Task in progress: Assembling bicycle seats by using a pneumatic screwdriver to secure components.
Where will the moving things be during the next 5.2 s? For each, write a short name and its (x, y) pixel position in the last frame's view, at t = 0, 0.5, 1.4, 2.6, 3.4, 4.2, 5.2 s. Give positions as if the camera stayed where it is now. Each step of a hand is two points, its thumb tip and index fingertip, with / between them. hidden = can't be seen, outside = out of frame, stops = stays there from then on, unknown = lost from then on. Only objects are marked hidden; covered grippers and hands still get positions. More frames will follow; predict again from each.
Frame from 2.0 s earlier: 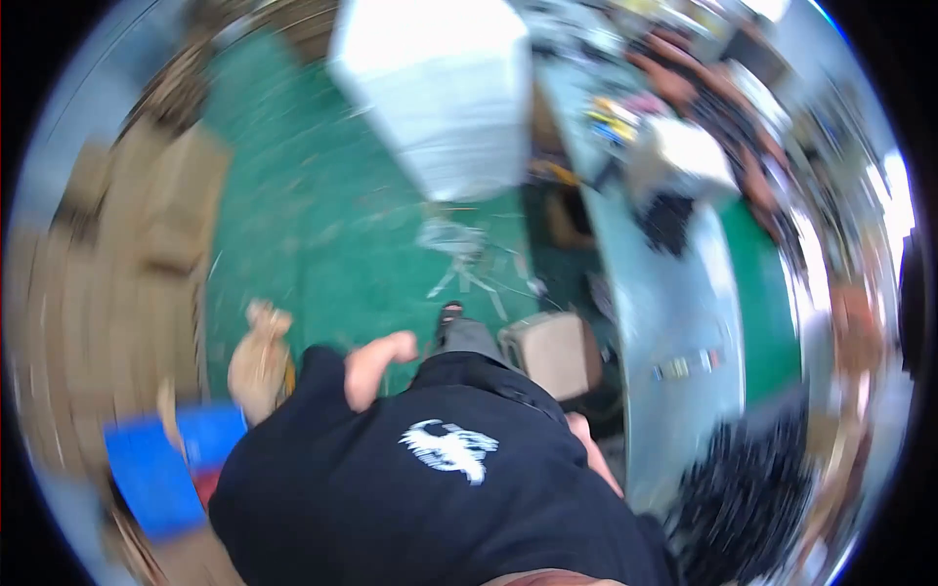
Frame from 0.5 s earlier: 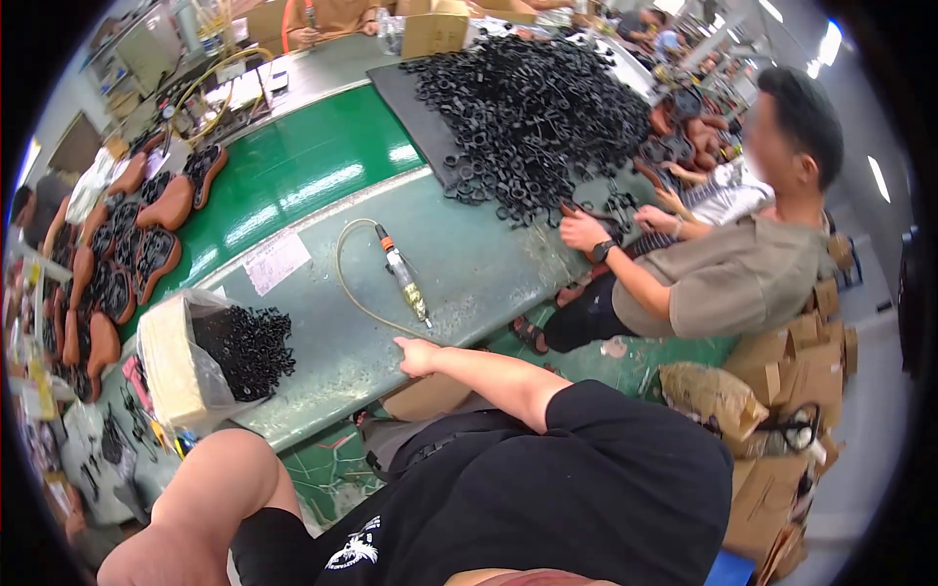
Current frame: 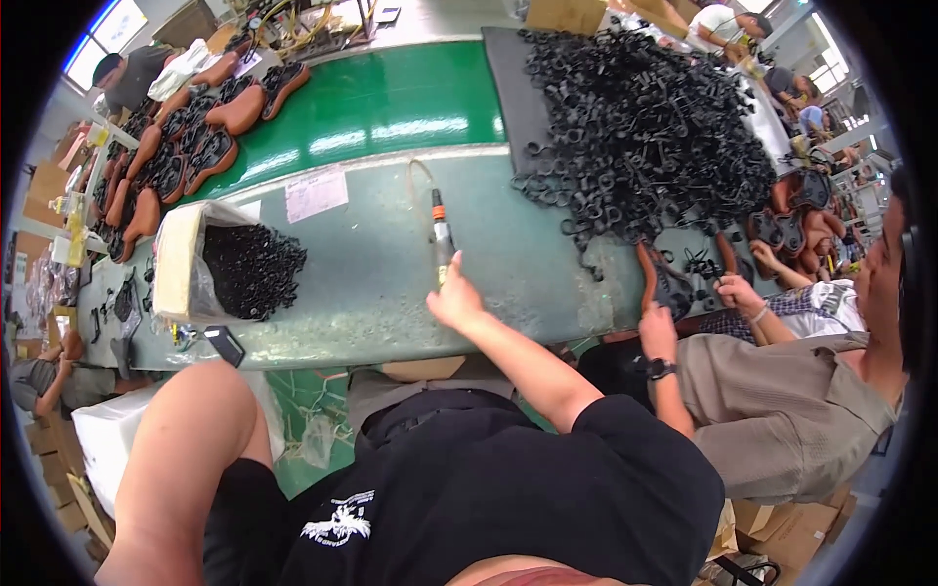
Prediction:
pneumatic screwdriver: (443, 242) (450, 239) (443, 234) (530, 290) (463, 333) (436, 324) (416, 326)
brown bicycle seat: (667, 283) (667, 283) (667, 283) (518, 269) (397, 301) stops
right hand: (434, 294)/(463, 251) (432, 279)/(460, 248) (446, 264)/(456, 239) (497, 296)/(507, 286) (447, 336)/(450, 314) (410, 324)/(407, 303) (407, 340)/(406, 314)

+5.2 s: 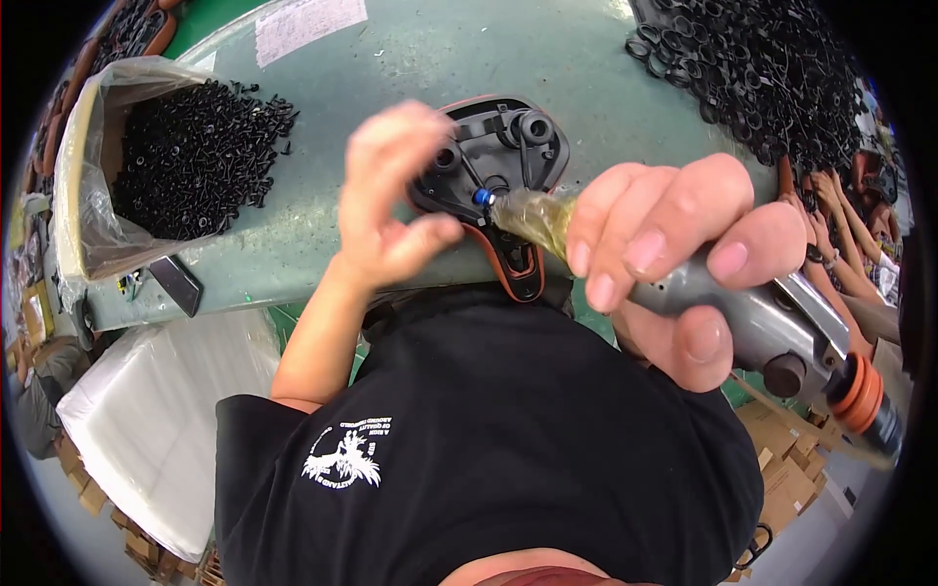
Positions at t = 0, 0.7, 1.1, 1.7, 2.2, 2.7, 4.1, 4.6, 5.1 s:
pneumatic screwdriver: (711, 300) (607, 175) (527, 153) (682, 245) (778, 267) (806, 311) (682, 196) (645, 152) (778, 244)
brown bicycle seat: (491, 176) (489, 188) (485, 187) (492, 194) (492, 194) (492, 194) (503, 209) (499, 211) outside
left hand: (462, 230)/(438, 129) (468, 163)/(452, 135) (474, 156)/(450, 133) (299, 160)/(292, 147) (274, 142)/(267, 135) (496, 195)/(518, 181) (505, 175)/(511, 140) (510, 172)/(516, 138) outside
right hand: (695, 350)/(735, 270) (483, 160)/(493, 100) (415, 154)/(415, 130) (647, 255)/(675, 180) (739, 268)/(775, 223) (751, 315)/(800, 282) (580, 157)/(599, 122) (531, 129)/(540, 103) (726, 210)/(755, 176)

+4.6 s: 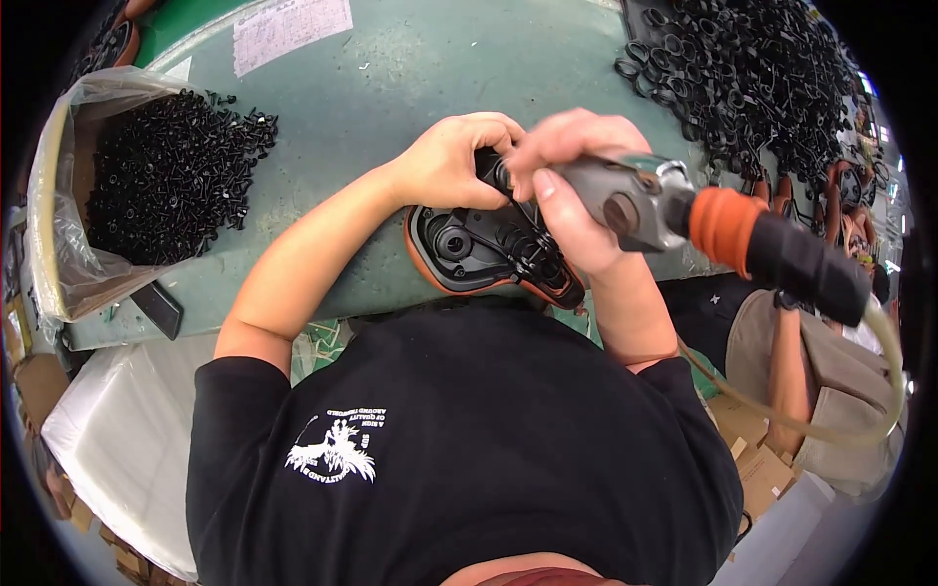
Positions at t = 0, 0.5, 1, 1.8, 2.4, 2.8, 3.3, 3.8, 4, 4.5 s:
pneumatic screwdriver: (645, 205) (758, 294) (683, 203) (785, 520) (698, 425) (735, 399) (736, 386) (699, 291) (679, 259) (587, 254)
brown bicycle seat: (487, 234) outside outside stops
brown bicycle seat: hidden hidden hidden (652, 188) (652, 188) (652, 188) (652, 188) (652, 188) (655, 183) (500, 195)
left hand: (498, 196)/(506, 161) outside (248, 171)/(217, 149) (279, 117)/(271, 105) (241, 114)/(234, 116) (331, 159)/(357, 143) (509, 273)/(530, 262) (486, 209)/(498, 178) (418, 203)/(426, 180) (449, 191)/(451, 119)
right hand: (533, 172)/(547, 150) (714, 262)/(745, 233) (633, 183)/(648, 160) (789, 484)/(815, 478) (627, 388)/(667, 372) (678, 385)/(731, 364) (683, 386)/(731, 368) (684, 267)/(694, 249) (647, 243)/(657, 230) (570, 301)/(560, 274)

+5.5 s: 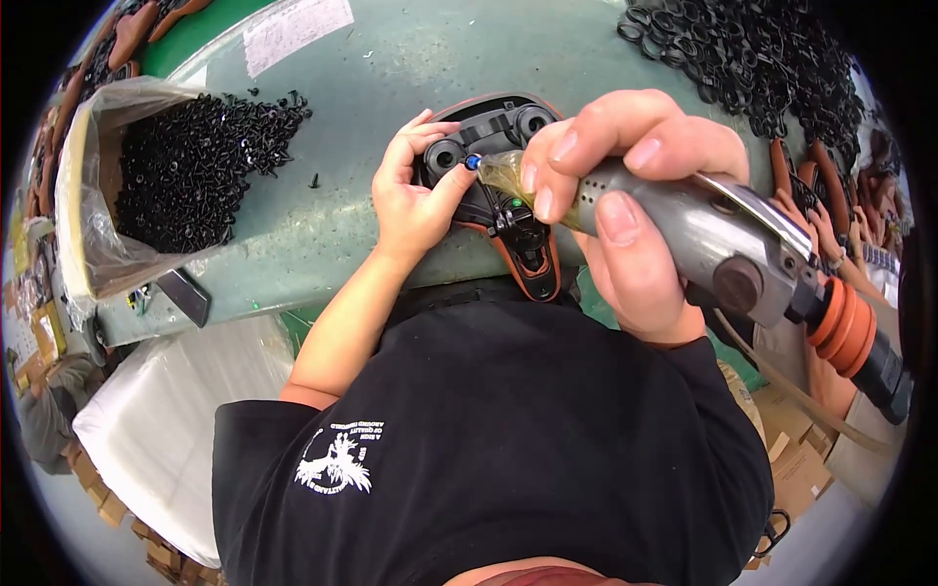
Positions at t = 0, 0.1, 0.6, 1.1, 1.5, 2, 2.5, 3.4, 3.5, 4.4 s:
pneumatic screwdriver: (696, 242) (670, 224) (546, 219) (620, 251) (753, 295) (789, 332) (777, 290) (670, 216) (668, 201) (692, 183)
brown bicycle seat: (498, 176) (501, 180) (502, 184) (505, 182) (505, 182) (505, 182) (504, 190) (513, 219) (513, 218) outside
small black screw: (314, 182) (314, 182) (314, 182) (314, 182) (361, 144) (554, 228) hidden hidden hidden hidden
left hand: (467, 167)/(447, 142) (471, 166)/(451, 135) (485, 164)/(458, 137) (405, 197)/(384, 161) (362, 157)/(360, 157) (535, 222)/(551, 221) (505, 153)/(537, 107) (529, 179)/(541, 153) (529, 176)/(538, 151) (269, 11)/(252, 1)
right hand: (608, 215)/(646, 151) (562, 190)/(588, 128) (446, 186)/(444, 166) (555, 259)/(562, 187) (727, 322)/(779, 276) (747, 352)/(802, 315) (710, 262)/(767, 224) (558, 172)/(584, 139) (557, 164)/(580, 132) (633, 164)/(648, 134)

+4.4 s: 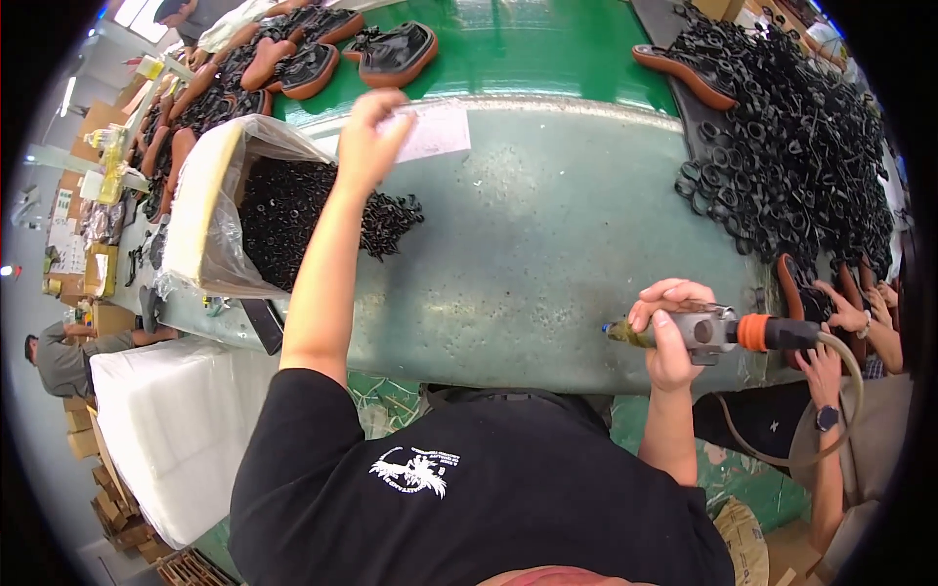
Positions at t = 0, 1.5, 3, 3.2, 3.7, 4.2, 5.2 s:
pneumatic screwdriver: (701, 333) (717, 423) (708, 388) (684, 382) (611, 361) (585, 330) (696, 400)
brown bicycle seat: (803, 297) (803, 297) (578, 312) (568, 313) (553, 313) (547, 310) (570, 323)
left hand: (407, 120)/(394, 103) (566, 346)/(580, 349) (524, 312)/(528, 261) (538, 296)/(540, 256) (541, 299)/(538, 262) (544, 295)/(546, 265) (488, 300)/(491, 291)
right hand: (659, 317)/(672, 293) (675, 428)/(715, 400) (714, 399)/(744, 352) (662, 366)/(690, 325) (564, 335)/(578, 306) (531, 300)/(541, 285) (692, 433)/(730, 389)

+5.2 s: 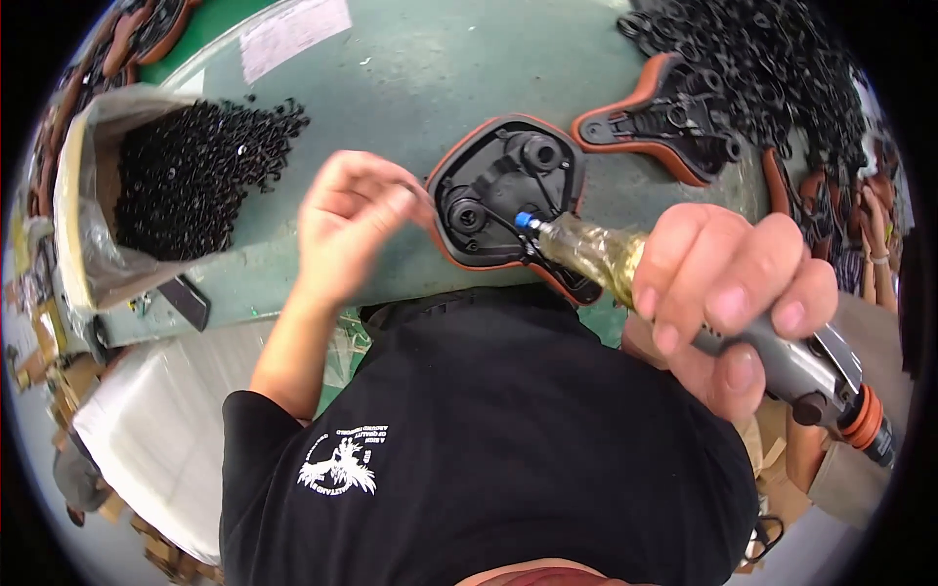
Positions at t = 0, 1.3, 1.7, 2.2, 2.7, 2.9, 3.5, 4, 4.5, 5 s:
pneumatic screwdriver: (733, 330) (714, 230) (687, 218) (662, 166) (700, 233) (767, 305) (689, 170) (552, 202) (715, 330) (720, 367)
brown bicycle seat: (510, 202) (511, 220) (512, 224) (518, 224) (519, 231) (504, 203) outside hidden hidden hidden
brown bicycle seat: (667, 122) (667, 122) (667, 122) (667, 122) (667, 122) (667, 122) (663, 109) (478, 162) (464, 164) (464, 164)
left hand: (393, 196)/(395, 182) (522, 182)/(529, 147) (524, 181)/(530, 148) (529, 178)/(522, 145) (532, 196)/(562, 155) (487, 163)/(512, 126) (294, 137)/(282, 126) (295, 154)/(290, 155) (439, 262)/(455, 242) (405, 227)/(436, 239)
right hand: (723, 375)/(793, 326) (617, 176)/(647, 133) (594, 178)/(626, 135) (555, 141)/(572, 97) (602, 195)/(625, 145) (689, 254)/(738, 214) (652, 161)/(662, 147) (546, 248)/(526, 221) (708, 377)/(749, 307) (581, 374)/(651, 346)

